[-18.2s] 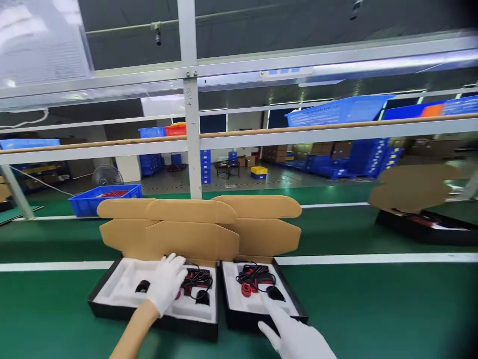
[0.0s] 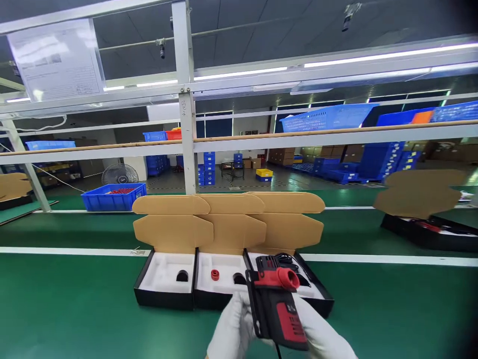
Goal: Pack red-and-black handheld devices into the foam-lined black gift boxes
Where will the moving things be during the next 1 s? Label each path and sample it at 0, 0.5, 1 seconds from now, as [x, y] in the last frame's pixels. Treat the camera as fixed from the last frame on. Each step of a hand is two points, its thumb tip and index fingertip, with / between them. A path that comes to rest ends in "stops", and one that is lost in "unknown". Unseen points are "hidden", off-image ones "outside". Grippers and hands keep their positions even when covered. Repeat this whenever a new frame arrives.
red-and-black handheld device: [278, 304] [236, 252] [228, 265]
right hand: [280, 293]/[261, 294] [243, 243]/[238, 244] [225, 263]/[218, 252]

